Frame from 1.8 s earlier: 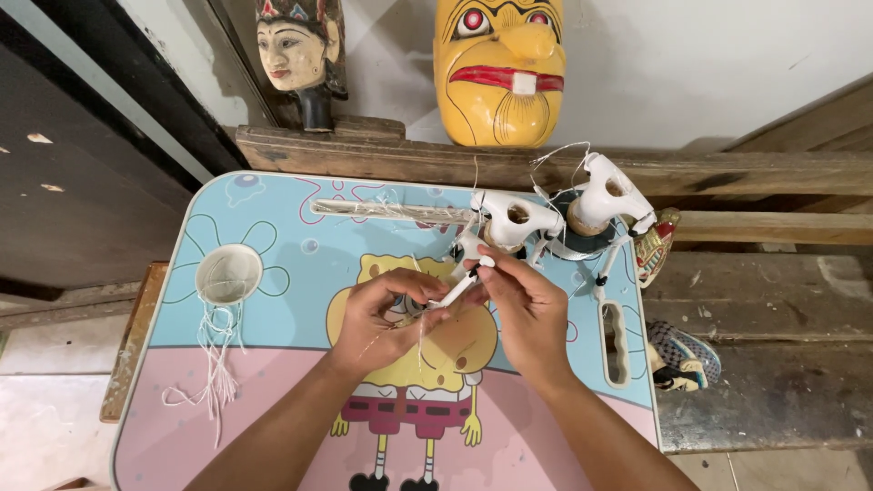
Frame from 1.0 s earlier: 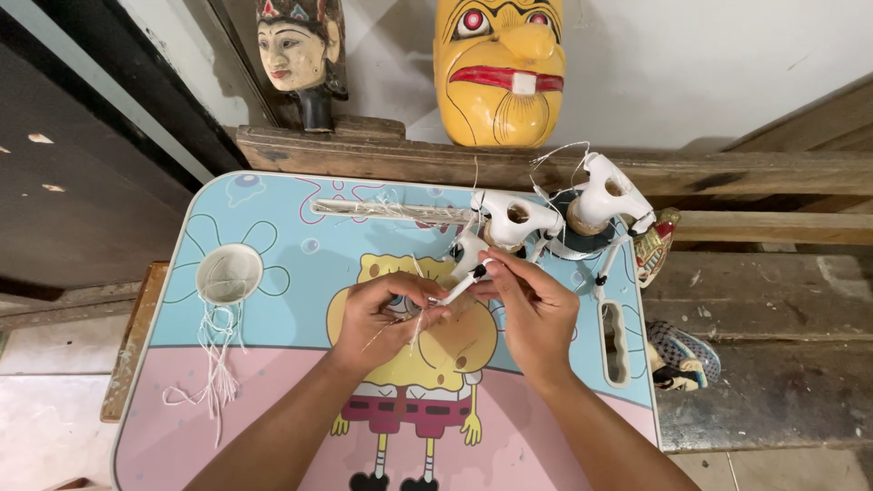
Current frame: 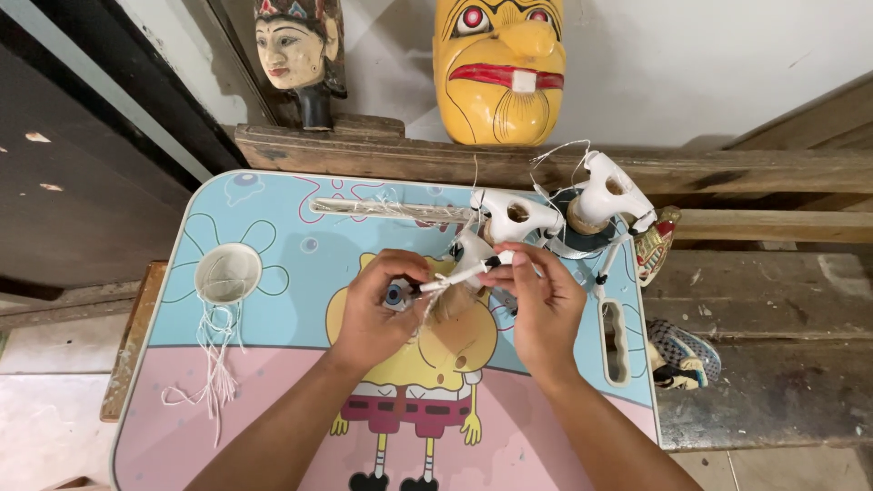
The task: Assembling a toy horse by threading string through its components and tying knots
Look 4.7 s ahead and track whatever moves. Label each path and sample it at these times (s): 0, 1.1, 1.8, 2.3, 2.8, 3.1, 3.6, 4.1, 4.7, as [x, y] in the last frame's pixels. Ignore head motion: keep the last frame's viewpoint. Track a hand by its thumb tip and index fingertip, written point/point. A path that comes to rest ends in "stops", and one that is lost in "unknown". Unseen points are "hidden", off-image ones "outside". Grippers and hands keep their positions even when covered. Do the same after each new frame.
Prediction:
jointed white puppet arm with string: [467, 274] [437, 298] [441, 296] [469, 288] [485, 275] [495, 279] [512, 281] [487, 282] [462, 291]
white wooden puppet torso: [469, 254] [469, 254] [469, 254] [469, 254] [469, 254] [467, 265] [456, 270] [415, 253] [428, 277]
left hand: [436, 289]/[423, 279] [425, 295]/[411, 260] [431, 296]/[417, 278] [424, 279]/[423, 259] [462, 316]/[462, 274] [455, 312]/[454, 279] [443, 304]/[431, 271] [381, 284]/[397, 225] [454, 328]/[406, 214]
right hand: [522, 258]/[504, 250] [449, 313]/[453, 300] [446, 315]/[452, 300] [469, 291]/[472, 271] [484, 276]/[491, 254] [493, 274]/[501, 254] [517, 270]/[522, 255] [490, 281]/[496, 260] [460, 293]/[466, 257]

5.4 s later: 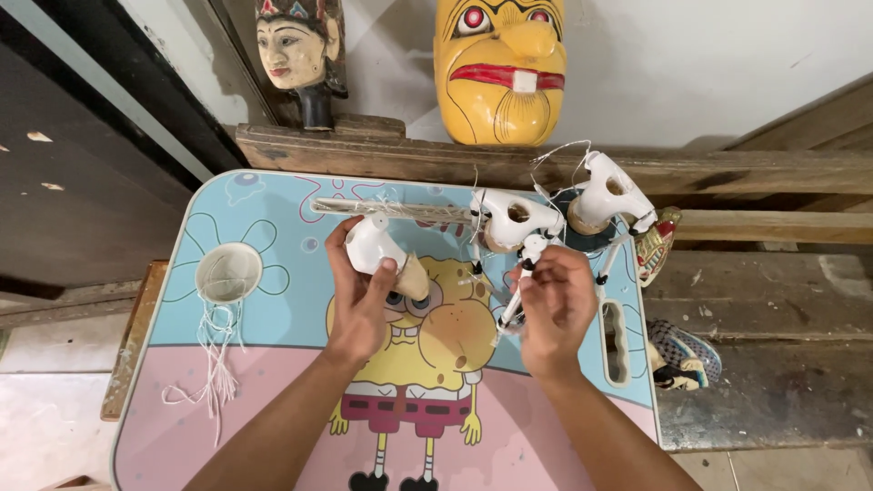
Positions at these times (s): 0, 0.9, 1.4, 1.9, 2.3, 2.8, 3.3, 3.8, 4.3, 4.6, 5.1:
jointed white puppet arm with string: [522, 282] [454, 276] [449, 277] [437, 273] [437, 273] [436, 277] [441, 271] stops
white wooden puppet torso: [383, 258] [409, 270] [404, 273] [397, 281] stops
left hand: [387, 259]/[361, 222] [425, 283]/[409, 235] [423, 277]/[418, 237] [403, 265]/[411, 237] [408, 265]/[415, 243] [409, 267]/[417, 247] [398, 257]/[406, 240] stops
right hand: [521, 283]/[537, 256] [456, 287]/[455, 256] [451, 288]/[445, 257] [448, 287]/[438, 260] [450, 287]/[437, 263] [451, 288]/[436, 268] [454, 318]/[452, 314] [459, 362]/[454, 363] [467, 364]/[459, 372] [449, 384]/[435, 342] [466, 370]/[455, 366]

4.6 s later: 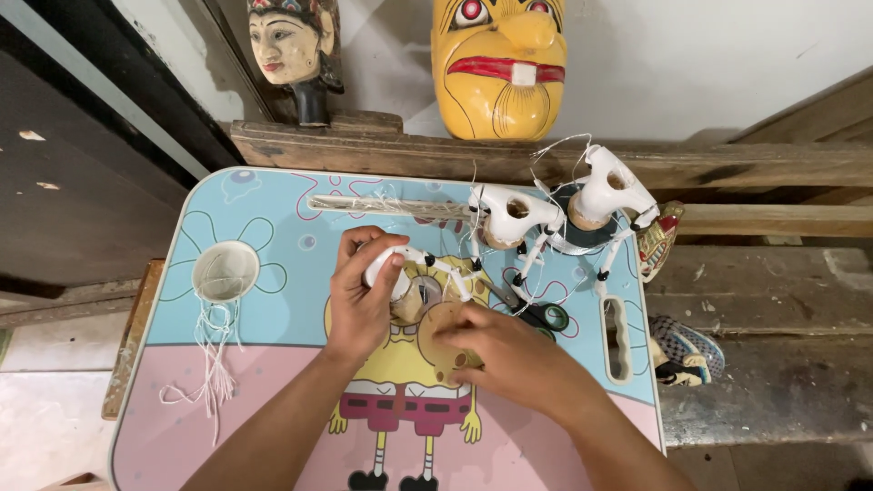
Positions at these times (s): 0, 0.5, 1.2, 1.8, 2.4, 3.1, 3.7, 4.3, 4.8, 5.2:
white wooden puppet torso: [397, 281] [396, 281] [397, 281] [401, 291] [406, 293] [407, 291] [417, 285] [419, 287] [425, 291] [439, 268]
left hand: [397, 255]/[407, 242] [397, 257]/[407, 242] [397, 256]/[407, 244] [416, 273]/[419, 253] [430, 280]/[427, 257] [429, 276]/[429, 252] [429, 284]/[416, 223] [426, 277]/[430, 238] [435, 282]/[437, 254] [432, 281]/[432, 262]
right hand: [448, 382]/[435, 340] [466, 368]/[455, 365] [452, 331]/[432, 311] [467, 292]/[464, 289] [485, 269]/[460, 263] [448, 289]/[450, 271] [460, 275]/[463, 260] [455, 278]/[458, 263] stops

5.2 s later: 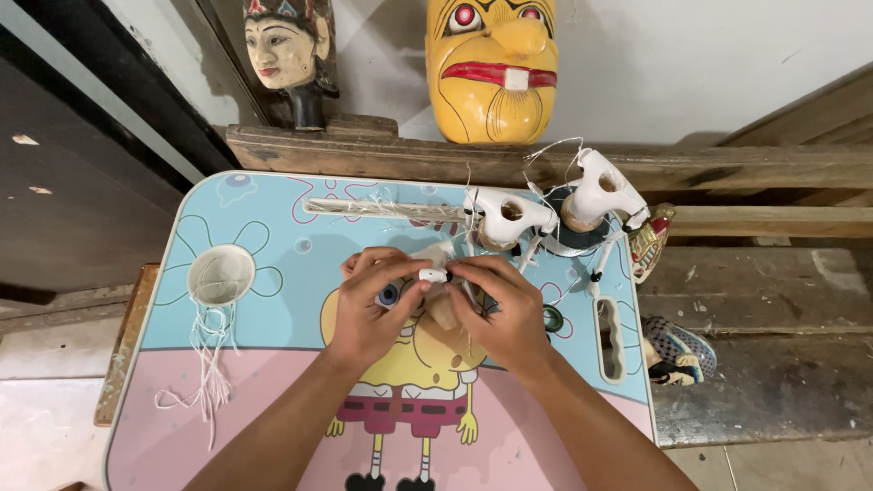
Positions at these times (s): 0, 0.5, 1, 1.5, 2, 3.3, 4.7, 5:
jointed white puppet arm with string: [445, 277] [459, 284] [458, 298] [462, 307] [461, 303] [456, 305] [444, 288] [445, 289]
left hand: [428, 283]/[428, 264] [430, 289]/[441, 271] stops
right hand: [451, 280]/[451, 266] [479, 279]/[467, 268] [460, 282]/[452, 274] [455, 284]/[449, 278] [457, 285]/[453, 279] [449, 288]/[444, 280] [445, 290]/[442, 287] [452, 290]/[448, 287]

